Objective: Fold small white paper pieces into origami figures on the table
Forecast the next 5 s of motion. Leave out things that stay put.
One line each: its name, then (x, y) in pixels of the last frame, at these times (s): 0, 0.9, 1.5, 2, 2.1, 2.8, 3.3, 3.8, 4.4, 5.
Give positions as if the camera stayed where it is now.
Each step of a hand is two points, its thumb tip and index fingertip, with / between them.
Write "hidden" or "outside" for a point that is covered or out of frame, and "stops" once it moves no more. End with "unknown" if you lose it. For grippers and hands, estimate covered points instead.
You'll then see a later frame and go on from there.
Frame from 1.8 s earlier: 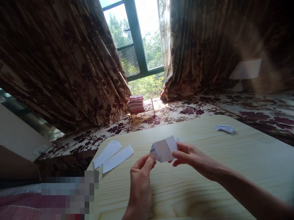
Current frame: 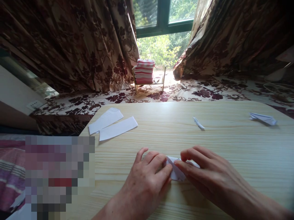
folded white origami paper with printed text: (176, 169) (173, 169) (175, 169) (182, 171) (179, 171) (186, 172) (185, 172) (180, 169) (194, 137) (195, 138)
left hand: (170, 174)/(175, 170) (170, 174)/(173, 169) (170, 174)/(174, 165) (171, 175)/(175, 166) (170, 174)/(176, 166) (172, 175)/(177, 167) (174, 175)/(178, 168) (174, 166)/(175, 164) (190, 139)/(185, 140) (199, 132)/(193, 138)
right hand: (184, 167)/(179, 172) (187, 178)/(176, 175) (186, 178)/(178, 176) (206, 180)/(195, 177) (189, 174)/(183, 173) (201, 179)/(199, 177) (199, 171)/(202, 175) (186, 171)/(184, 163) (211, 123)/(194, 124) (201, 123)/(201, 135)

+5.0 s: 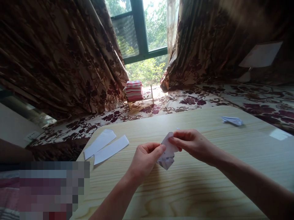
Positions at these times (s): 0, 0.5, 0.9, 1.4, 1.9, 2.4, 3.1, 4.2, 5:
folded white origami paper with printed text: (168, 152) (167, 164) (167, 163) (168, 159) (167, 156) (167, 152) (164, 153) (163, 149) (163, 160)
left hand: (168, 147)/(168, 151) (170, 150)/(172, 155) (166, 150)/(169, 160) (165, 148)/(168, 154) (165, 147)/(168, 152) (165, 149)/(169, 154) (166, 149)/(169, 156) (166, 149)/(167, 157) (170, 154)/(168, 159)
right hand: (168, 139)/(173, 148) (167, 145)/(167, 151) (166, 149)/(167, 154) (167, 147)/(170, 153) (166, 145)/(170, 153) (167, 145)/(172, 154) (166, 146)/(170, 155) (167, 147)/(173, 155) (182, 133)/(184, 139)

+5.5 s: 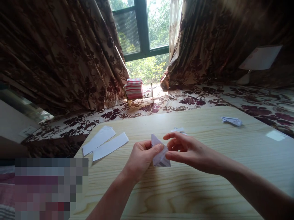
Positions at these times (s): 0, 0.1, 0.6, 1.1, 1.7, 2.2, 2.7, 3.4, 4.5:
folded white origami paper with printed text: (160, 152) (160, 150) (163, 150) (164, 154) (162, 152) (164, 149) (165, 151) (166, 154) (168, 151)
left hand: (167, 144)/(167, 150) (165, 143)/(167, 148) (160, 146)/(164, 157) (159, 150)/(164, 158) (161, 149)/(166, 150) (162, 148)/(167, 147) (164, 146)/(165, 149) (163, 149)/(166, 154) (162, 150)/(168, 154)
right hand: (164, 152)/(162, 141) (163, 151)/(163, 142) (161, 144)/(159, 146) (165, 147)/(160, 151) (164, 148)/(157, 148) (164, 141)/(164, 150) (164, 138)/(168, 152) (163, 146)/(165, 154) (164, 144)/(165, 150)

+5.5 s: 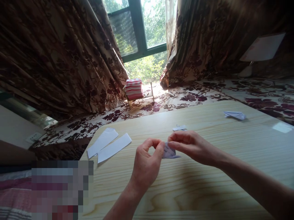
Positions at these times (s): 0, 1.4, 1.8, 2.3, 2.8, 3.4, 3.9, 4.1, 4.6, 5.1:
left hand: (163, 143)/(165, 147) (168, 146)/(169, 144) (166, 145)/(172, 144) (168, 148)/(176, 146) (169, 148)/(176, 145) (169, 148)/(174, 144) (169, 149)/(175, 145) (169, 148)/(175, 145) (170, 146)/(177, 145) (170, 145)/(176, 145)
right hand: (168, 141)/(169, 148) (171, 142)/(164, 136) (169, 146)/(167, 146) (170, 145)/(169, 147) (170, 146)/(170, 147) (171, 147)/(171, 149) (172, 146)/(171, 150) (171, 146)/(172, 149) stops

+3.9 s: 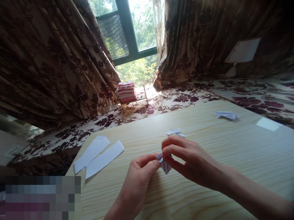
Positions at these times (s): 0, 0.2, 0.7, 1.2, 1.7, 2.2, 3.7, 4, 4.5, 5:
folded white origami paper with printed text: (164, 164) (167, 168) (165, 166) (166, 166) (162, 159) (163, 163) (160, 155) (163, 159) (160, 170) (162, 161)
left hand: (163, 160)/(169, 155) (162, 159)/(169, 155) (163, 157)/(171, 155) (164, 157)/(170, 155) (157, 156)/(163, 153) (159, 157)/(163, 158) (157, 153)/(162, 156) (157, 155)/(162, 162) (155, 154)/(156, 166) (158, 157)/(163, 170)
right hand: (165, 157)/(165, 162) (165, 157)/(166, 161) (166, 155)/(168, 160) (165, 154)/(167, 160) (165, 156)/(167, 159) (164, 156)/(169, 163) (162, 152)/(167, 162) (162, 153)/(168, 163) (160, 162)/(170, 172) (162, 155)/(173, 164)

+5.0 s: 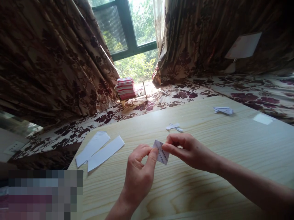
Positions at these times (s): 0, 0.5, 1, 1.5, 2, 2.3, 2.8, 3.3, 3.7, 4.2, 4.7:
folded white origami paper with printed text: (161, 152) (160, 148) (162, 147) (163, 147) (162, 147) (162, 145) (162, 149) (166, 153) (159, 144) (161, 148) (161, 146)
left hand: (158, 148)/(162, 161) (157, 147)/(162, 156) (156, 147)/(162, 152) (156, 145)/(157, 157) (156, 146)/(158, 157) (154, 147)/(160, 154) (156, 150)/(161, 158) (160, 151)/(166, 161) (155, 146)/(160, 154) (156, 147)/(160, 159) (157, 148)/(161, 154)
right hand: (162, 146)/(172, 155) (166, 136)/(168, 150) (164, 137)/(171, 150) (164, 140)/(170, 150) (163, 141)/(168, 151) (163, 138)/(167, 148) (162, 141)/(162, 147) (164, 136)/(169, 149) (161, 143)/(168, 152) (167, 138)/(174, 150) (162, 144)/(167, 153)

